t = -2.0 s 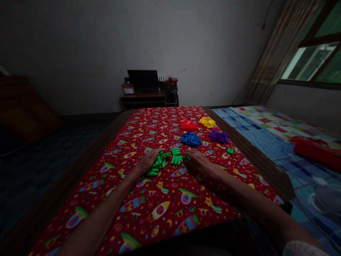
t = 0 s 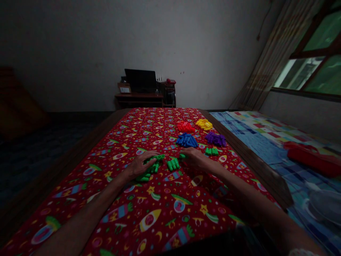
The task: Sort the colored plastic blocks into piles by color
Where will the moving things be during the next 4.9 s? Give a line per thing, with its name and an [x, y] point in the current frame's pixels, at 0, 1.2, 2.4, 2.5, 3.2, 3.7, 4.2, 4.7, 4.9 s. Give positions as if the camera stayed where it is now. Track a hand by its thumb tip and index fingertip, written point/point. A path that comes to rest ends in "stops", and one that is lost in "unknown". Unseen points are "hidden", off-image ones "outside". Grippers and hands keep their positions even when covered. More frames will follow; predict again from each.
bunch of green plastic blocks: [151, 167] [150, 165] [153, 166] [153, 166] [158, 163] [162, 160] [157, 167] [154, 165] [161, 163]
green plastic block: [173, 164] [173, 164] [173, 164] [171, 167] [210, 146] hidden hidden hidden hidden
left hand: [157, 160]/[159, 157] [150, 151]/[153, 151] [156, 162]/[158, 159] [155, 161]/[157, 157] [159, 166]/[160, 161] [166, 163]/[165, 156] [163, 170]/[164, 160] [157, 164]/[158, 156] [165, 165]/[163, 150]
right hand: [184, 161]/[179, 156] [206, 159]/[201, 159] [189, 154]/[188, 155] [173, 172]/[167, 166] [210, 151]/[205, 144] [207, 150]/[204, 144] [195, 152]/[191, 151] [201, 147]/[201, 149] [181, 168]/[176, 157]

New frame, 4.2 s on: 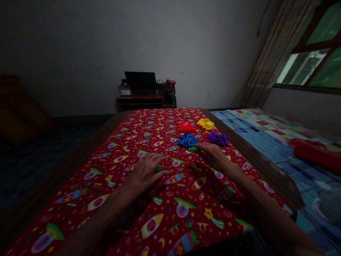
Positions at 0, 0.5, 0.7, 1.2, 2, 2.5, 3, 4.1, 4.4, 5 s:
bunch of green plastic blocks: [158, 169] [155, 167] [162, 165] [181, 160] [212, 153] [212, 153] [212, 153] [215, 155] stops
left hand: [165, 172]/[165, 161] [159, 166]/[159, 158] [166, 167]/[164, 151] [166, 175]/[167, 165] [176, 174]/[175, 160] [146, 184]/[149, 176] [178, 177]/[178, 163] [211, 167]/[214, 154] [212, 168]/[206, 147] [212, 164]/[211, 148]
right hand: [197, 152]/[193, 151] [203, 147]/[203, 149] [183, 169]/[177, 158] [204, 147]/[205, 148] [179, 177]/[172, 169] [212, 151]/[215, 155] [181, 175]/[174, 170] [211, 139]/[212, 146] [210, 140]/[216, 151] [213, 141]/[218, 150]

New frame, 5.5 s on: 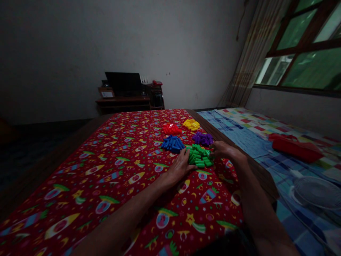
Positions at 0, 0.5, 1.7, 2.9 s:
left hand: [196, 167]/[194, 150] [196, 168]/[194, 148] [195, 167]/[191, 147] [118, 159]/[122, 158]
right hand: [211, 155]/[208, 150] [206, 155]/[202, 148] [214, 156]/[213, 155] [190, 143]/[196, 149]

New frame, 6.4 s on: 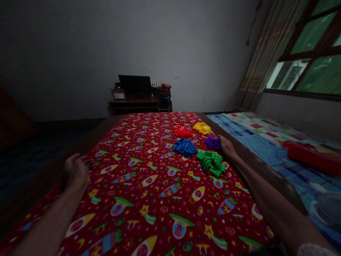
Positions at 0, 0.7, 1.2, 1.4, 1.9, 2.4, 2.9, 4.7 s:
bunch of red plastic blocks: [183, 132] [176, 132] [175, 131] [175, 131] [175, 131] [175, 131] [175, 131] [156, 138]
bunch of yellow plastic blocks: [202, 128] [202, 128] [202, 128] [202, 128] [201, 128] [197, 129] [186, 136] [163, 147]
bunch of blue plastic blocks: [184, 147] [176, 153] [176, 153] [162, 150] [143, 149] stops
bunch of purple plastic blocks: [213, 143] [182, 144] [174, 139] [174, 139] [174, 139] [174, 139] [174, 139] hidden
bunch of green plastic blocks: [212, 163] [212, 163] [197, 165] [175, 152] [155, 153] [155, 153] [155, 153] [148, 157]
right hand: [218, 135]/[216, 138] [185, 128]/[181, 133] [201, 176]/[200, 151] [172, 162]/[173, 140] [204, 115]/[202, 116] [195, 120]/[193, 126] [198, 117]/[196, 124] [163, 131]/[159, 136]

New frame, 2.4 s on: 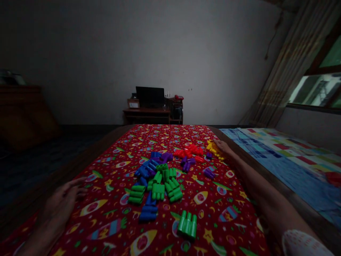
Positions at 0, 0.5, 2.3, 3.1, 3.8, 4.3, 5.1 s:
bunch of red plastic blocks: [189, 151] [189, 151] [163, 162] [161, 168] [160, 168] [149, 167] [143, 160]
bunch of yellow plastic blocks: [214, 149] [200, 158] [170, 176] [166, 180] [161, 177] [136, 177] [131, 172]
bunch of blue plastic blocks: [148, 172] [148, 172] [148, 172] [148, 172] [137, 161] [136, 159] hidden
bunch of purple plastic blocks: [186, 164] [186, 164] hidden [174, 186] [130, 180] stops
bunch of green plastic blocks: [160, 183] [160, 183] [150, 190] [148, 195] [144, 205] [146, 205] [119, 200]
right hand: [211, 139]/[209, 145] [216, 136]/[213, 144] [172, 156]/[167, 159] [148, 152]/[154, 157] [179, 167]/[178, 156] [142, 183]/[140, 164] [137, 207]/[134, 177]

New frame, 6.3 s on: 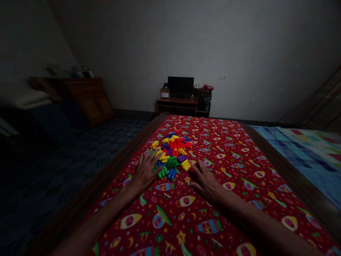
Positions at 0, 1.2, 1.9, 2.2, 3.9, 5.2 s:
bunch of yellow plastic blocks: [165, 151] [165, 151] [165, 151] [165, 151] [165, 151] [187, 166]
bunch of purple plastic blocks: [182, 159] [182, 159] [182, 159] [182, 159] [182, 159] [204, 159]
bunch of green plastic blocks: [167, 166] [167, 166] [167, 166] [167, 166] [167, 166] [194, 185]
left hand: [162, 168]/[164, 154] [176, 130]/[176, 127] [193, 147]/[194, 145] [187, 149]/[188, 146] [146, 145]/[151, 143] [186, 193]/[185, 165]
right hand: [192, 182]/[191, 163] [217, 155]/[216, 152] [217, 155]/[215, 152] [217, 155]/[215, 152] [251, 162]/[249, 158] [251, 161]/[250, 158]

